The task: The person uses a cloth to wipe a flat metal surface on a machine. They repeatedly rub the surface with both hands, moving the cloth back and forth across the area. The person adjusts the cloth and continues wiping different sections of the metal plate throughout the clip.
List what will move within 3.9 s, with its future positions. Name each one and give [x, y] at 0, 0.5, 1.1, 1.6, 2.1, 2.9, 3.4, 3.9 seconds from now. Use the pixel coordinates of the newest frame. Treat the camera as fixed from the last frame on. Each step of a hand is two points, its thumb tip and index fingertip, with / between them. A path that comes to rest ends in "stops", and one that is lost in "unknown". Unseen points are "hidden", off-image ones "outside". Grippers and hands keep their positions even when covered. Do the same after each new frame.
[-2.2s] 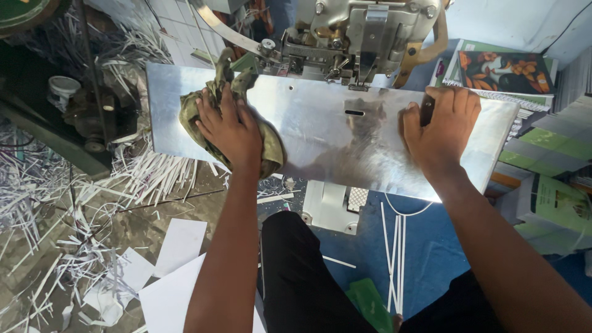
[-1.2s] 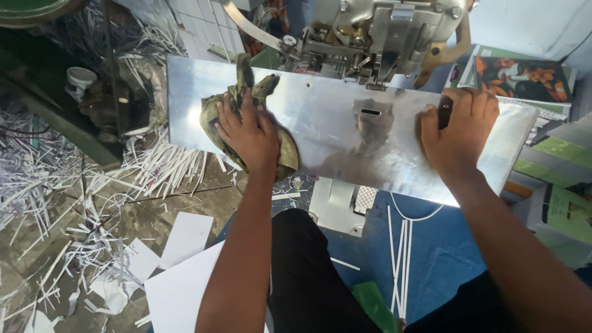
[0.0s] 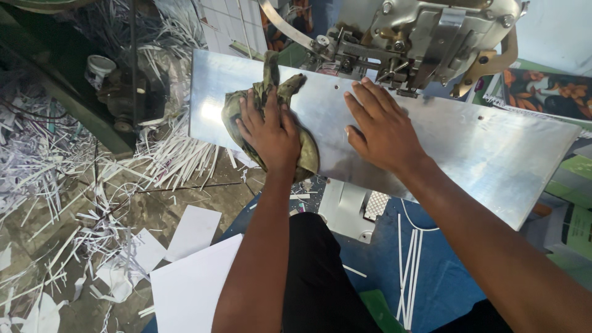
olive green cloth: [271, 123] [258, 122] [237, 115] [225, 113] [216, 111] [210, 92] [216, 80] [218, 81]
left hand: [283, 108]/[274, 90] [269, 105]/[261, 88] [247, 99]/[235, 83] [232, 97]/[219, 82] [220, 96]/[205, 82] [213, 72]/[199, 53] [224, 51]/[219, 36] [232, 49]/[229, 42]
right hand: [349, 129]/[348, 95] [348, 130]/[345, 98] [348, 127]/[344, 98] [348, 127]/[345, 99] [348, 126]/[346, 98] [337, 138]/[346, 96] stops

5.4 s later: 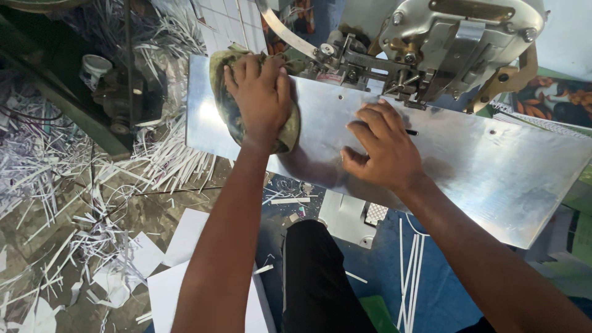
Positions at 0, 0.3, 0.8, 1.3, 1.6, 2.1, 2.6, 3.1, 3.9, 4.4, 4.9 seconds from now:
olive green cloth: [256, 97] [259, 99] [269, 100] [279, 102] [285, 104] [287, 104] [290, 108] [294, 110] [299, 116] stops
left hand: [283, 74]/[279, 63] [287, 74]/[282, 63] [297, 76]/[292, 63] [308, 79]/[303, 64] [316, 82]/[309, 72] [319, 81]/[297, 55] [319, 85]/[304, 65] [325, 91]/[310, 70] [331, 96]/[315, 74] stops
right hand: [346, 151]/[350, 126] [346, 151]/[350, 126] [358, 146]/[356, 131] [408, 142]/[407, 125] [445, 127]/[446, 116] [445, 127]/[446, 118] [444, 128]/[446, 118] [445, 127]/[446, 117] [458, 130]/[458, 127] [544, 93]/[525, 92] [532, 86]/[509, 95]

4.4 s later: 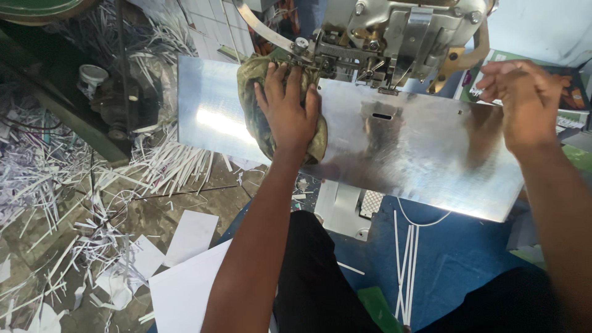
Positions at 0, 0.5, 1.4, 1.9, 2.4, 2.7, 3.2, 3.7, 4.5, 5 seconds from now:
olive green cloth: [282, 108] [283, 109] [295, 109] [299, 112] [302, 117] [304, 120] [312, 123] [320, 126] [333, 130] [343, 133]
left hand: [311, 89]/[296, 67] [313, 89]/[297, 67] [325, 92]/[311, 67] [326, 96]/[311, 74] [328, 101]/[323, 80] [332, 103]/[326, 82] [340, 107]/[336, 87] [349, 112]/[345, 91] [363, 118]/[360, 98] [371, 123]/[370, 103]
right hand: [509, 74]/[492, 75] [496, 68]/[478, 78] [460, 83]/[461, 84] [456, 86]/[457, 86] [452, 89]/[455, 86] [452, 89]/[454, 87] [450, 90]/[453, 87] [449, 91]/[453, 88] [446, 91]/[451, 88] [443, 90]/[447, 86]

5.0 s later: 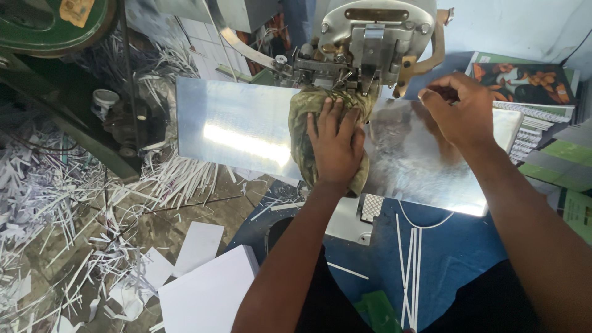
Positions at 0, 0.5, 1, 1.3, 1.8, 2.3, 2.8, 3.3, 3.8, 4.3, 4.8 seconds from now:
olive green cloth: [331, 139] [346, 140] [362, 144] [368, 145] [375, 145] [378, 148] [387, 147] [403, 147] [414, 148] [431, 145] [440, 143]
left hand: [357, 128]/[355, 109] [374, 138]/[373, 115] [392, 143]/[395, 121] [399, 145]/[403, 122] [411, 149]/[415, 129] [418, 152]/[419, 128] [430, 158]/[427, 142] [443, 163]/[442, 144] [455, 165]/[462, 145] [466, 170]/[481, 154] [463, 170]/[482, 154]
right hand: [424, 93]/[429, 89] [420, 97]/[429, 87] [415, 105]/[426, 75] [413, 107]/[423, 75] [394, 121]/[413, 91] [402, 116]/[402, 99] [396, 123]/[412, 96] [418, 116]/[429, 92] [444, 110]/[439, 98] [477, 107]/[478, 101] [491, 110]/[494, 99]

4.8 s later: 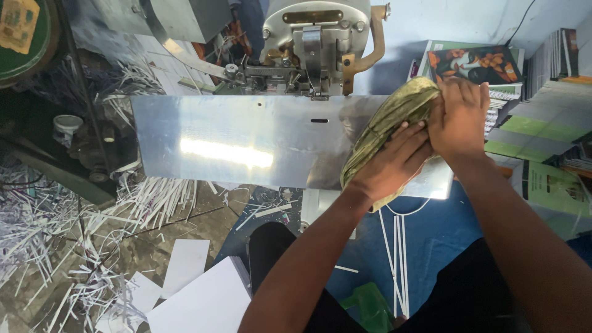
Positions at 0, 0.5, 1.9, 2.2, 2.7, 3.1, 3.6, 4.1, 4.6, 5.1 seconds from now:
olive green cloth: [396, 137] [401, 138] [412, 134] [417, 129] [429, 122] [427, 123] [427, 127] [429, 129] [431, 122] [435, 118]
left hand: [420, 161]/[434, 143] [415, 166]/[416, 120] [432, 159]/[443, 102] [441, 147]/[450, 88] [458, 128]/[453, 85] [461, 106]/[449, 79] [463, 140]/[450, 77] [447, 158]/[436, 109] [446, 144]/[442, 93] [452, 131]/[446, 84]
right hand: [438, 100]/[440, 89] [452, 111]/[441, 77] [455, 93]/[458, 87] [457, 88]/[455, 91] [470, 77]/[468, 81] [456, 83]/[456, 86] [458, 85]/[447, 81] [432, 85]/[461, 88] [444, 81]/[450, 89] [448, 74]/[457, 87]

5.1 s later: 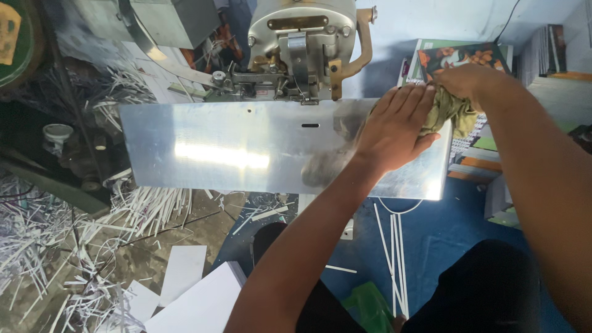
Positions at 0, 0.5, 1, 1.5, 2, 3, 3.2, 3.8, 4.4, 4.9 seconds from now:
left hand: [437, 133]/[430, 86] [443, 126]/[434, 84] [441, 127]/[433, 84] [439, 130]/[430, 85] [440, 134]/[429, 89] [441, 142]/[431, 95] [443, 143]/[431, 96] [444, 146]/[432, 99] [441, 158]/[430, 112] [439, 163]/[433, 116]
right hand: [434, 73]/[444, 86] [437, 72]/[437, 86] [436, 73]/[447, 87] [441, 88]/[445, 87] [435, 81]/[448, 85] [439, 80]/[457, 86] [440, 86]/[447, 88] [445, 77]/[445, 84] [438, 85]/[458, 88] [442, 88]/[461, 92]

